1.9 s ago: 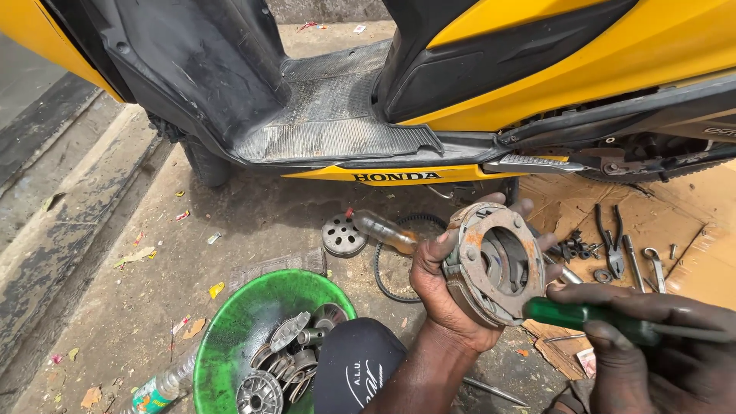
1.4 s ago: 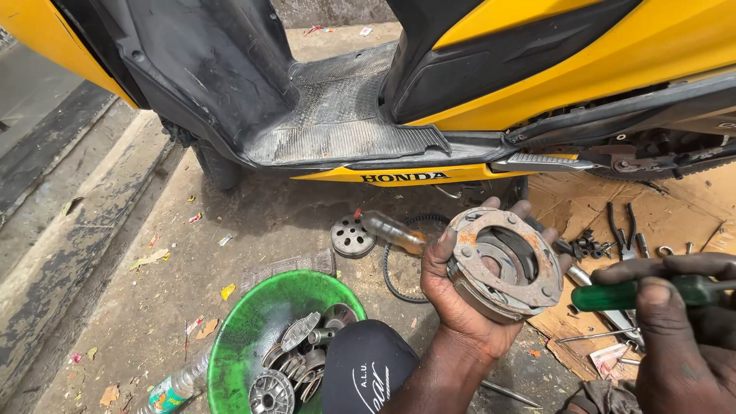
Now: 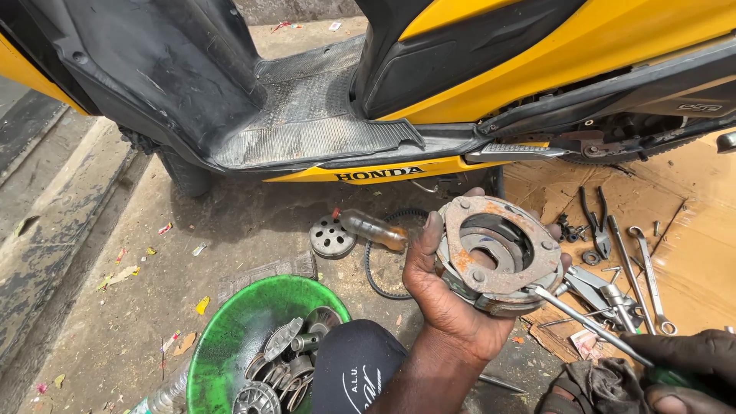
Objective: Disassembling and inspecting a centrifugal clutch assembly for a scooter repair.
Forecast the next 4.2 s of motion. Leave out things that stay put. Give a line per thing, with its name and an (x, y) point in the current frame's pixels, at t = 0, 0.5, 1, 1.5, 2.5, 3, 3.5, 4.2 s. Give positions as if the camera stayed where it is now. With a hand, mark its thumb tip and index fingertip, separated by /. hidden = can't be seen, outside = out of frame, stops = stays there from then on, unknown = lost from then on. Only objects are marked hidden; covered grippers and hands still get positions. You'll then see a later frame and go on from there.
rusty centrifugal clutch assembly: (498, 255) (494, 255) (487, 255) (477, 249) (446, 237) (454, 232) (461, 226) (470, 227)
green-handled screwdriver: (644, 362) (621, 338) (630, 336) (562, 332) (534, 332) (581, 310) (586, 284) (590, 309)
left hand: (426, 219)/(490, 197) (433, 223)/(492, 190) (449, 224)/(473, 197) (456, 212)/(440, 200) (444, 226)/(394, 199) (474, 244)/(400, 173) (497, 257)/(425, 170) (515, 261)/(426, 167)
right hand: (645, 369)/(633, 324) (628, 368)/(607, 317) (625, 351)/(607, 315) (566, 352)/(565, 316) (541, 354)/(539, 315) (595, 326)/(578, 307) (607, 298)/(570, 282) (623, 317)/(585, 302)

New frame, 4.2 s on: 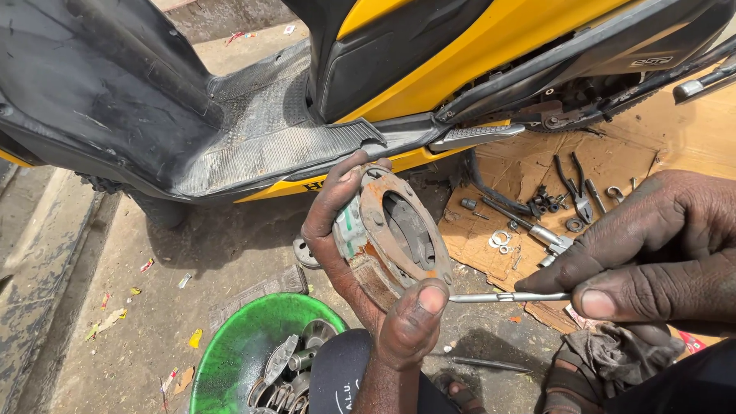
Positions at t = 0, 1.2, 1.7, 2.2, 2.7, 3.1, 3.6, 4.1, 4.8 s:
rusty centrifugal clutch assembly: (393, 239) (381, 222) (387, 218) (386, 220) (405, 226) (407, 231) (434, 245) (435, 244) (422, 244)
green-handled screwdriver: (563, 297) (469, 334) (489, 330) (495, 320) (511, 346) (513, 342) (598, 329) (566, 326) (575, 326)
left hand: (436, 279)/(346, 174) (406, 233)/(314, 176) (410, 224)/(333, 164) (418, 231)/(343, 162) (417, 237)/(353, 160) (398, 229)/(357, 170) (366, 217)/(411, 177) (365, 222)/(421, 166) (350, 229)/(410, 172)
right hand: (598, 303)/(560, 288) (506, 389)/(500, 327) (486, 352)/(484, 332) (454, 322)/(454, 310) (503, 360)/(491, 358) (521, 356)/(496, 353) (613, 340)/(574, 304) (587, 349)/(558, 311) (583, 357)/(564, 316)

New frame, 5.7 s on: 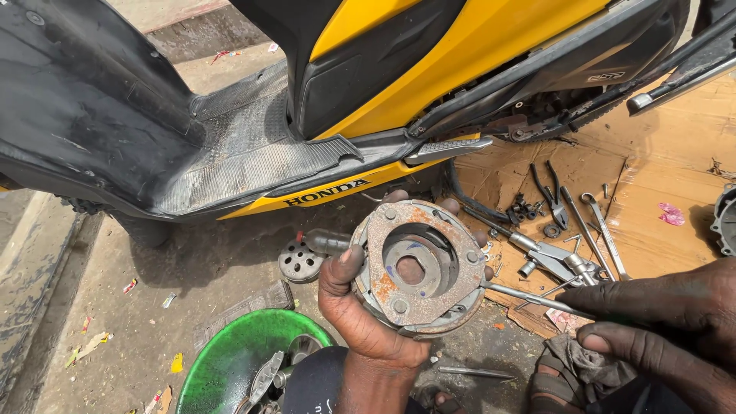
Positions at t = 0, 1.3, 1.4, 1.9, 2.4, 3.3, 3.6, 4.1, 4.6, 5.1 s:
rusty centrifugal clutch assembly: (419, 266) (409, 263) (412, 263) (430, 268) (399, 261) (433, 272) (412, 262) (479, 288) (500, 285) (437, 258)
green-handled screwdriver: (589, 315) (574, 325) (590, 332) (591, 300) (534, 308) (568, 268) (555, 299) (562, 276) (539, 202) (579, 279)
left hand: (349, 251)/(406, 195) (330, 258)/(390, 193) (331, 259)/(393, 190) (364, 268)/(409, 199) (335, 276)/(372, 191) (363, 262)/(406, 217) (344, 260)/(384, 199) (345, 268)/(433, 199) (396, 227)/(496, 206) (382, 235)/(433, 206)
right hand: (580, 332)/(576, 303) (591, 344)/(570, 299) (603, 348)/(581, 304) (597, 327)/(573, 292) (543, 340)/(537, 297) (555, 298)/(552, 275) (534, 304)/(528, 301) (542, 284)/(527, 291) (523, 227)/(512, 220) (561, 304)/(561, 251)

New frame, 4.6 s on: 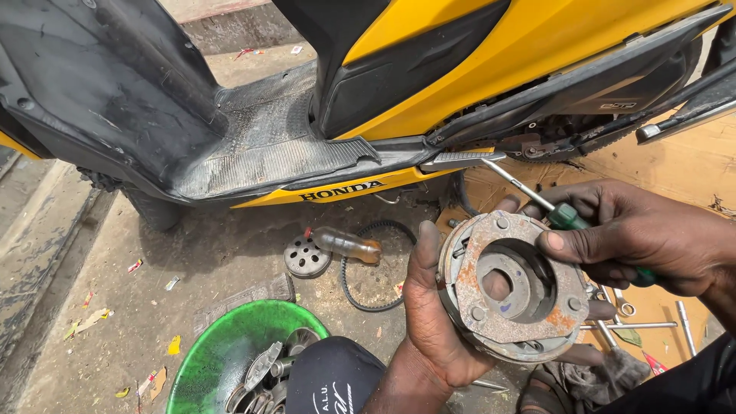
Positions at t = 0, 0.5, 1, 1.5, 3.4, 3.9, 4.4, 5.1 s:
rusty centrifugal clutch assembly: (513, 286) (457, 255) (439, 268) (432, 255) (384, 244) (381, 246) (402, 244) (388, 240)
green-handled screwdriver: (555, 212) (588, 289) (553, 349) (536, 318) (567, 369) (548, 363) (523, 355) (495, 341)
left hand: (419, 221)/(516, 210) (406, 228)/(454, 206) (404, 225)/(428, 227) (427, 221)/(395, 234) (401, 264)/(336, 197) (415, 274)/(341, 197) (444, 271)/(360, 194) (447, 257)/(347, 195)
right hand: (540, 233)/(526, 228) (569, 312)/(572, 262) (612, 329)/(597, 304) (537, 344)/(544, 309) (606, 375)/(608, 372) unknown

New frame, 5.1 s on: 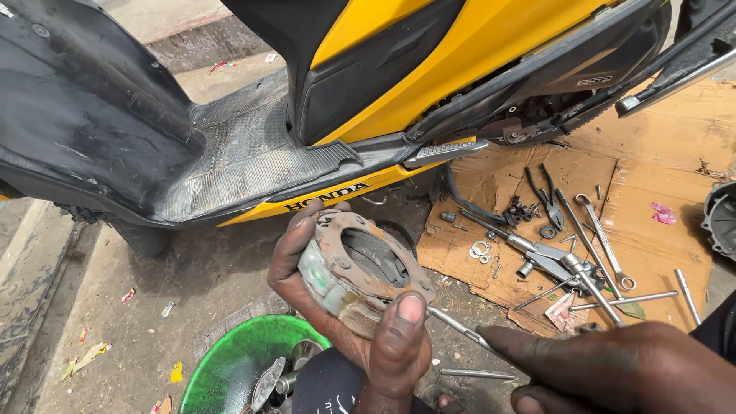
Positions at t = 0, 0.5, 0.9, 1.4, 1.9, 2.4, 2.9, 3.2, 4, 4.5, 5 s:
rusty centrifugal clutch assembly: (363, 271) (372, 262) (378, 262) (425, 282) (426, 281) (417, 277) (428, 289) (434, 289) (430, 289) (414, 286) (426, 286)
green-handled screwdriver: (506, 358) (469, 361) (515, 357) (583, 350) (567, 345) (548, 347) (619, 322) (629, 325) (634, 305) (593, 299) (584, 323)
left hand: (430, 290)/(317, 221) (407, 271)/(311, 213) (339, 258)/(331, 206) (349, 256)/(415, 205) (355, 262)/(411, 210) (355, 267)/(404, 210) (347, 257)/(422, 210) (347, 248)/(432, 213) (345, 255)/(426, 210) (341, 266)/(412, 210) (350, 277)/(415, 208)
right hand: (541, 393)/(501, 348) (504, 390)/(483, 346) unknown

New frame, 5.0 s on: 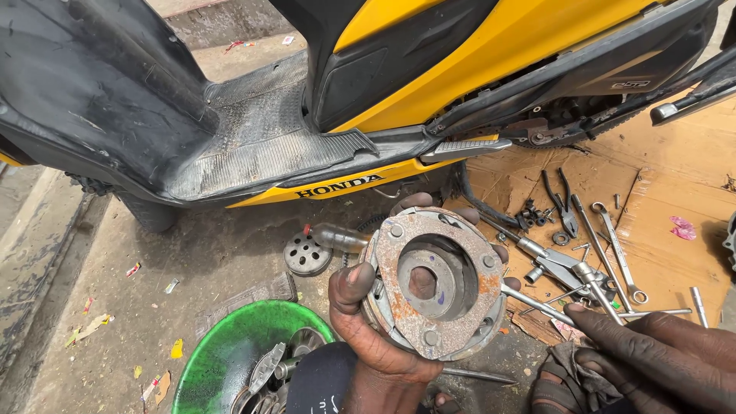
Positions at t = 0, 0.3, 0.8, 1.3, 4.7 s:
rusty centrifugal clutch assembly: (435, 283) (434, 284) (435, 272) (500, 286) (366, 270)
green-handled screwdriver: (584, 328) (578, 329) (629, 303) (575, 297) hidden
left hand: (358, 269)/(427, 203) (358, 274)/(427, 205) (393, 273)/(406, 196) (378, 282)/(447, 194) (372, 296)/(305, 211)
right hand: (593, 363)/(570, 308) (584, 362)/(566, 304) (603, 312)/(614, 296) (539, 333)/(548, 261) unknown

